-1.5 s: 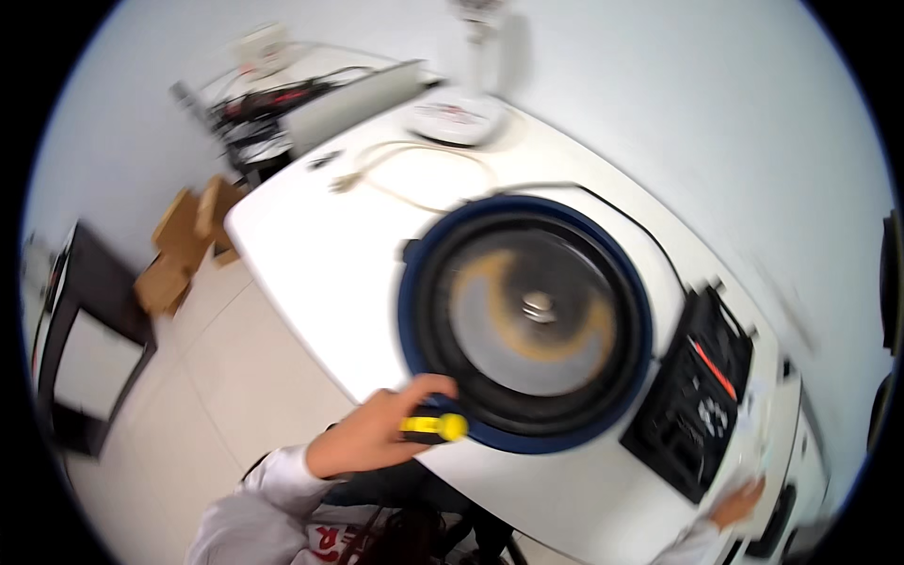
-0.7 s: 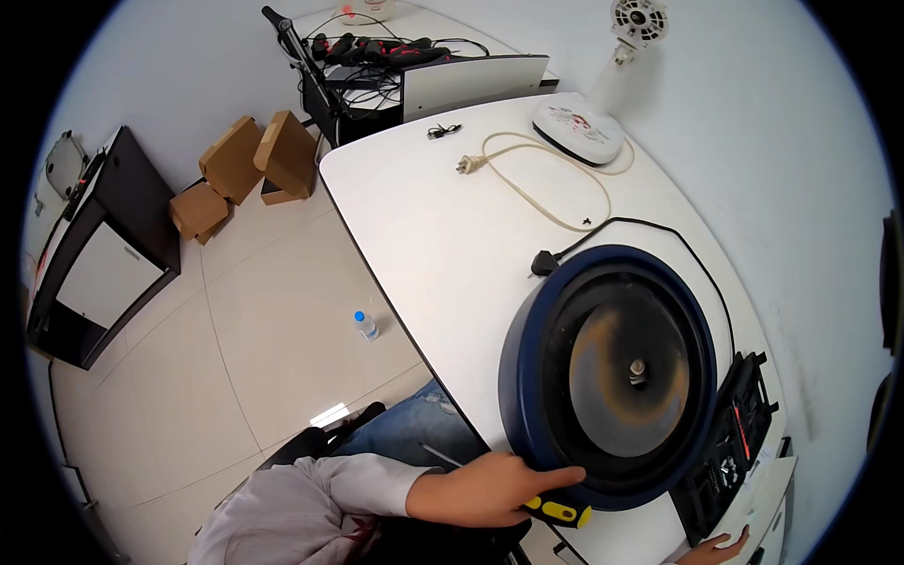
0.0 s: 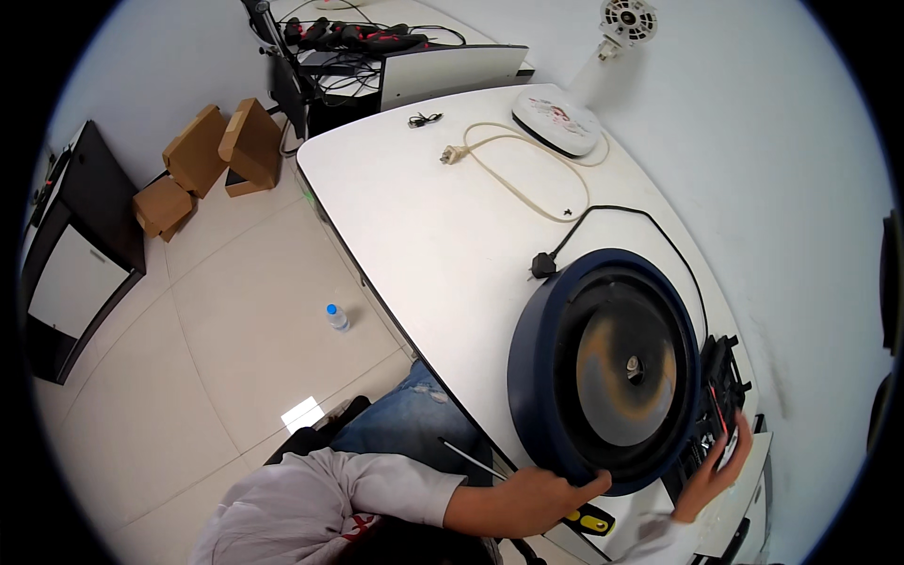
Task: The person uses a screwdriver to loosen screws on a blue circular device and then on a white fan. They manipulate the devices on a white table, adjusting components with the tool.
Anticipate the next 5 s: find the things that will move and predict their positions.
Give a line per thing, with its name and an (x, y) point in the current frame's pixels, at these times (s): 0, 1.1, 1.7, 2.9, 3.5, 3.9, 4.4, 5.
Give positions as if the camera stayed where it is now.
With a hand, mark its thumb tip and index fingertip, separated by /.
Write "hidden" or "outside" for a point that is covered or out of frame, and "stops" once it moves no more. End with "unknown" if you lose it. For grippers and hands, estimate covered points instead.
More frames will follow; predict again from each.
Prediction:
black and yellow screwdriver: (576, 517) (563, 520) (518, 533) (474, 528) (481, 533) (485, 534) stops
left hand: (565, 506)/(604, 477) (559, 516)/(607, 472) (515, 535)/(558, 495) (495, 536)/(528, 503) (498, 537)/(538, 504) stops
right hand: (728, 436)/(738, 417) (576, 212)/(575, 208) (716, 431)/(721, 421) (690, 386)/(688, 375) (689, 378)/(692, 372) stops

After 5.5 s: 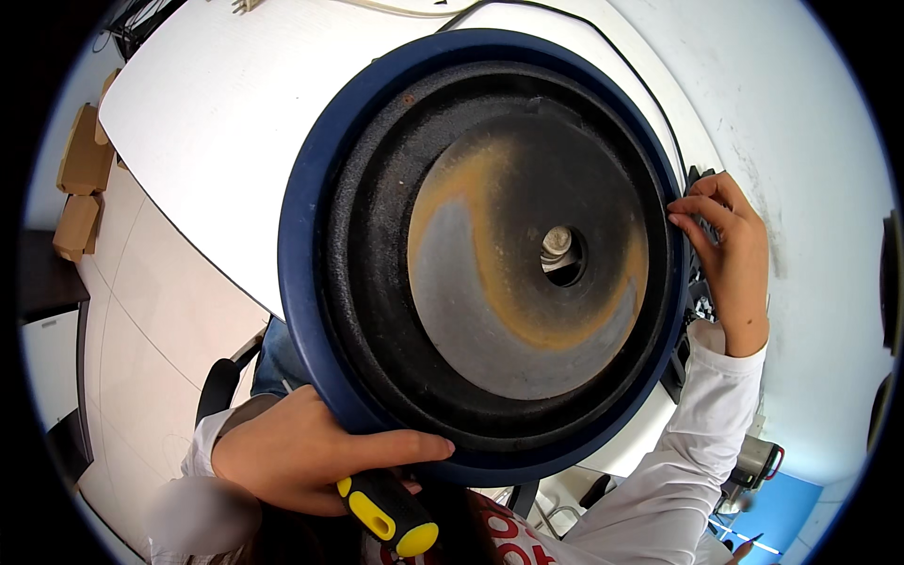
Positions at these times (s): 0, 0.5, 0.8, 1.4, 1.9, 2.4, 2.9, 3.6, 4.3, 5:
black and yellow screwdriver: (379, 508) (380, 509) (384, 499) (405, 467) (407, 473) (753, 561) (840, 260) (822, 255) (816, 259) (823, 248)
left hand: (406, 501)/(457, 451) (408, 496)/(463, 451) (396, 489)/(435, 450) (397, 483)/(451, 434) (421, 493)/(473, 443) outside/(676, 560) (376, 221)/(370, 118) (362, 212)/(380, 113) unknown
right hand: (682, 219)/(686, 208) (678, 226)/(682, 211) (682, 238)/(677, 211) (678, 248)/(678, 215) (696, 255)/(705, 214) unknown

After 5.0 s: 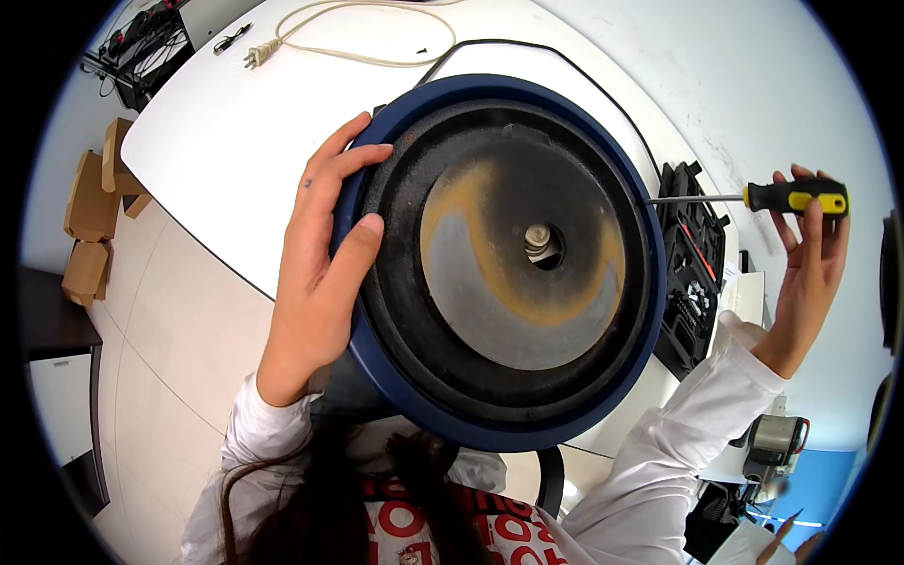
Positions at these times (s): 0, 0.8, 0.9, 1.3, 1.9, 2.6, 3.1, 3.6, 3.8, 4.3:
black and yellow screwdriver: (781, 196) (750, 115) (757, 128) (777, 185) (771, 159) (778, 162) (783, 172) (781, 167) (781, 183) (785, 188)
left hand: (379, 221)/(386, 154) (429, 150)/(452, 99) (433, 153)/(447, 106) (433, 157)/(439, 108) (416, 157)/(438, 113) (550, 169)/(572, 145) (588, 202)/(612, 178) (588, 195)/(605, 183) (589, 188)/(602, 182) (594, 180)/(604, 183)
right hand: (813, 199)/(821, 168) (755, 67)/(768, 43) (793, 92)/(789, 60) (808, 138)/(822, 139) (797, 132)/(804, 109) (797, 135)/(803, 120) (839, 192)/(833, 128) (804, 155)/(824, 127) (805, 153)/(825, 144) (812, 195)/(829, 152)

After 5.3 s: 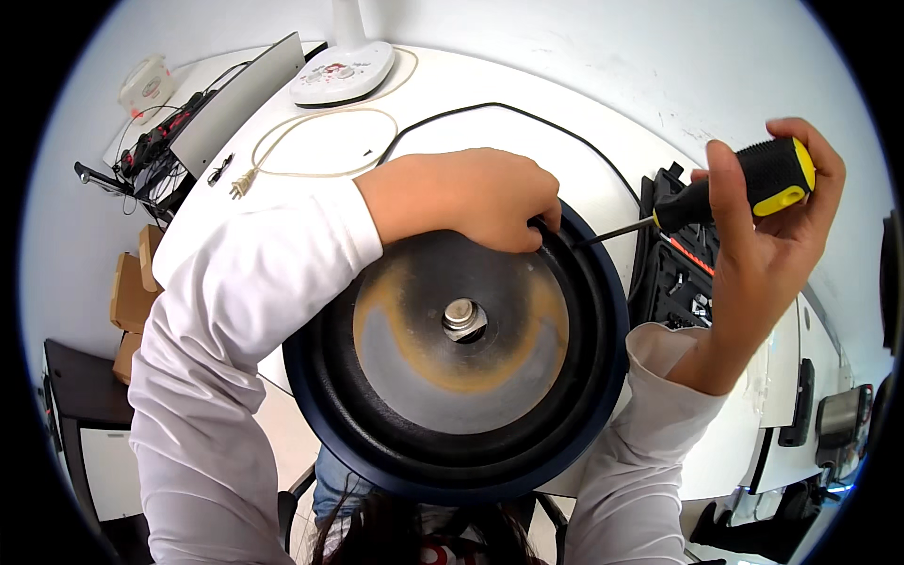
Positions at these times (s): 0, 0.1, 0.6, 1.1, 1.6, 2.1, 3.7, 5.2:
black and yellow screwdriver: (718, 192) (723, 194) (752, 180) (745, 158) (748, 178) (753, 257) (723, 128) (612, 81)
left hand: (526, 230)/(542, 225) (539, 224)/(560, 215) (742, 252)/(732, 177) (753, 232)/(745, 210) (765, 223)/(748, 202) (713, 335)/(735, 304) (717, 207)/(708, 196) (672, 124)/(619, 130)
right hand: (707, 151)/(773, 113) (716, 147)/(774, 130) (789, 185)/(773, 115) (790, 175)/(762, 79) (768, 179)/(785, 122) (814, 308)/(785, 130) (725, 160)/(757, 79) unknown

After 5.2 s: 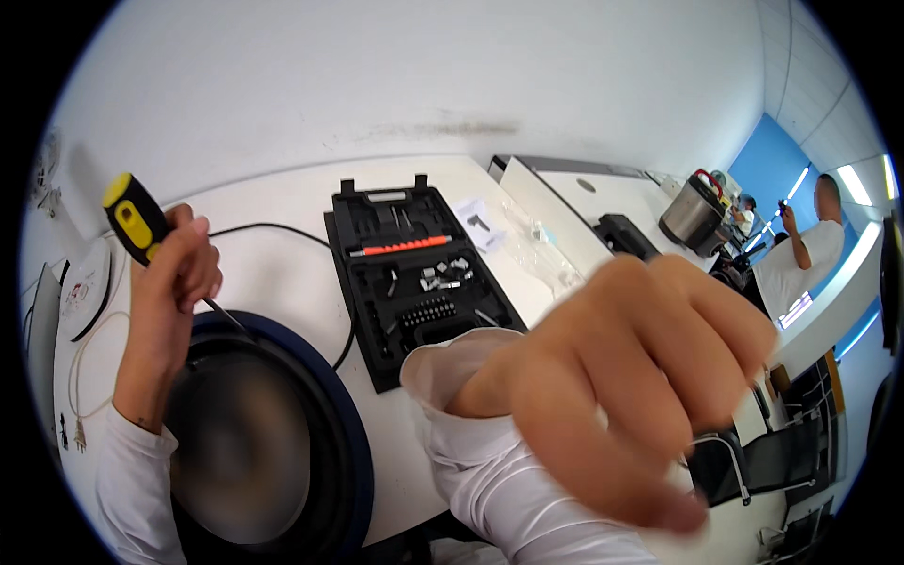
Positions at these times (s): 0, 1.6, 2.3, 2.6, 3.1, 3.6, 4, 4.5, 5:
black and yellow screwdriver: (145, 234) (164, 235) (161, 233) (160, 232) (160, 232) (159, 233) (159, 236) (169, 235) (186, 244)
left hand: (201, 216)/(179, 254) (233, 232)/(199, 266) unknown
right hand: (677, 308)/(599, 333) (586, 490)/(552, 476) (566, 497)/(549, 476) (574, 498)/(563, 477) (563, 498)/(562, 469) (559, 503)/(567, 474) (563, 507)/(575, 472) (702, 516)/(679, 471) (718, 290)/(603, 393)

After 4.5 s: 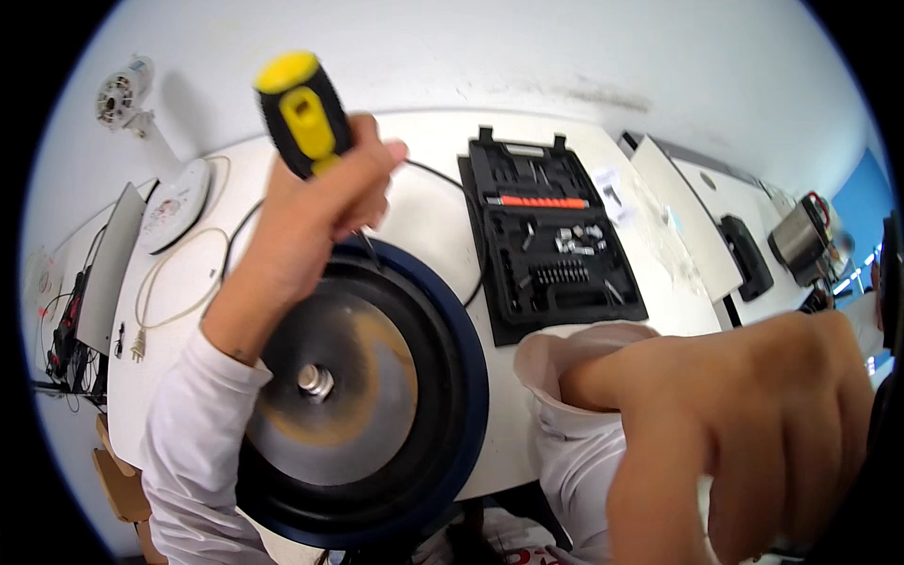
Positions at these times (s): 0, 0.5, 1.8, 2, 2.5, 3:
black and yellow screwdriver: (312, 133) (333, 146) (340, 95) (348, 91) (319, 98) (450, 148)
left hand: (400, 146)/(342, 179) (418, 152)/(361, 184) (412, 137)/(358, 157) (424, 129)/(359, 153) (385, 118)/(364, 138) (490, 226)/(465, 193)

